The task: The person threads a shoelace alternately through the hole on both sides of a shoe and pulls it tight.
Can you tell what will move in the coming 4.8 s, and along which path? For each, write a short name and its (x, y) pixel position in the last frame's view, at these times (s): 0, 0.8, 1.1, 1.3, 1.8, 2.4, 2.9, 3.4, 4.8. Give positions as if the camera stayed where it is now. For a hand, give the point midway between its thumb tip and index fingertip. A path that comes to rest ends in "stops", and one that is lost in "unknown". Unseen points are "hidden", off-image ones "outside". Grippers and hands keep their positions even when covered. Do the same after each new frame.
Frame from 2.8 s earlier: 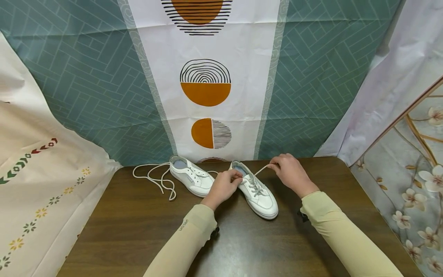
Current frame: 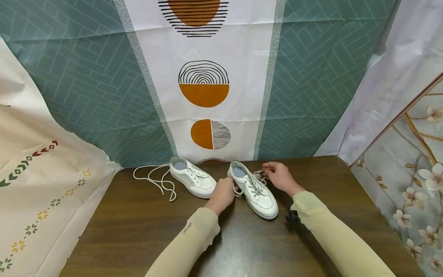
white sneaker: (255, 192) (251, 188) (251, 187) (255, 187) (277, 184) (303, 182) (306, 187) (306, 187) (303, 178)
white shoelace: (255, 182) (256, 183) (256, 183) (256, 183) (256, 183) (256, 183) (307, 177) (308, 179) (311, 176)
left hand: (233, 189) (230, 178) (223, 170) (221, 171) (225, 172) (229, 176) (235, 183) (238, 187) (229, 181)
right hand: (262, 169) (251, 196) (252, 198) (256, 198) (280, 196) (304, 196) (313, 162) (321, 179) (314, 190)

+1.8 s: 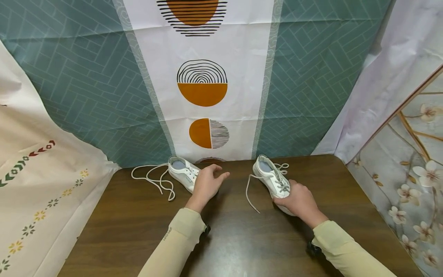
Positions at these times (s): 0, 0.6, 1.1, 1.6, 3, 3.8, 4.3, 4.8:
white sneaker: (275, 182) (301, 180) (304, 186) (304, 186) (300, 176) (305, 179) stops
white sneaker: (186, 175) (186, 175) (186, 175) (186, 175) (186, 175) (196, 182) (193, 178) (207, 180)
white shoelace: (279, 178) (279, 178) (305, 175) (305, 176) (309, 174) stops
left hand: (223, 171) (228, 175) (234, 182) (236, 185) (227, 180) (191, 174) (189, 177) (196, 178)
right hand: (278, 194) (302, 194) (311, 160) (318, 177) (311, 189) (221, 181) (199, 186) (218, 186)

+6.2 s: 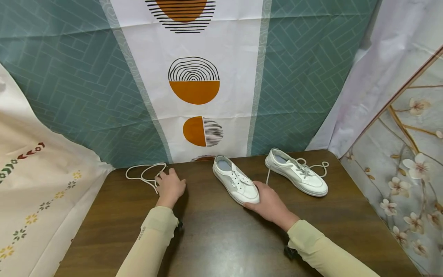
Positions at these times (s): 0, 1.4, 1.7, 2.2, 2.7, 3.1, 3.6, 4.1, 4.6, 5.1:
white shoelace: (150, 180) hidden (208, 193) (213, 196) (210, 199) (212, 199) (210, 200) (219, 204) (200, 193) (199, 194)
right hand: (246, 194) (247, 186) (245, 188) (233, 192) (222, 196) (219, 209) (222, 201) (233, 174) (243, 189) (241, 189)

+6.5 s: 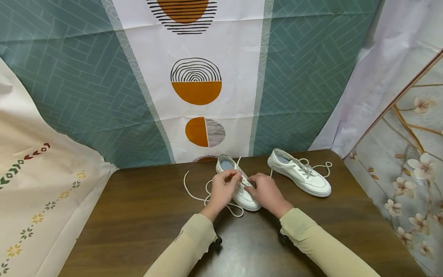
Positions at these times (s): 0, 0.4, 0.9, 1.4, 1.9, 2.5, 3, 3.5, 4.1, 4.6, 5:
white shoelace: (208, 194) (221, 197) (227, 205) (229, 206) (230, 208) (230, 209) (213, 202) (213, 201) (213, 202) (228, 204) (227, 195)
left hand: (238, 174) (216, 149) (241, 184) (240, 187) (243, 188) (245, 188) (244, 186) (246, 183) (248, 185) (237, 179) (230, 174)
right hand: (245, 184) (247, 183) (250, 183) (250, 182) (250, 182) (248, 184) (249, 184) (250, 183) (251, 181) (260, 162) (260, 180)

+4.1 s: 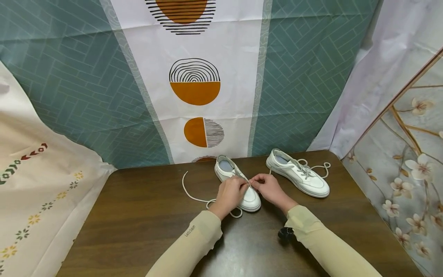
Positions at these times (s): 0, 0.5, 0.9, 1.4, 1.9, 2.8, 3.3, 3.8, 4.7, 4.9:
white sneaker: (246, 190) (241, 188) (240, 187) (241, 183) (237, 185) (237, 185) (237, 188) (240, 194) (235, 188) (235, 188)
white shoelace: (211, 202) (226, 204) (225, 196) (229, 198) (234, 195) (247, 180) (249, 184) (256, 180) (239, 172) (239, 174)
left hand: (246, 186) (236, 179) (228, 175) (224, 177) (220, 176) (219, 177) (225, 168) (250, 186) (225, 179) (225, 182)
right hand: (249, 182) (258, 163) (259, 180) (279, 155) (268, 183) (324, 145) (278, 163) (249, 164) (235, 184) (233, 186)

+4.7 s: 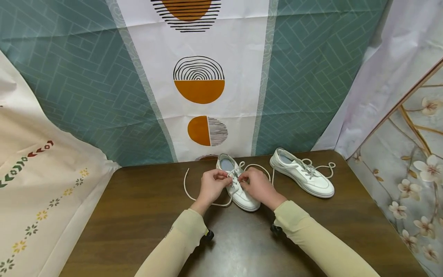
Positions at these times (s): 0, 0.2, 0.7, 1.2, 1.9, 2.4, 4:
white shoelace: (242, 171) (242, 173) (241, 177) (235, 179) (240, 178) (235, 182) (249, 179)
right hand: (238, 183) (236, 185) (236, 186) (245, 177) (249, 174) (238, 178) (294, 149)

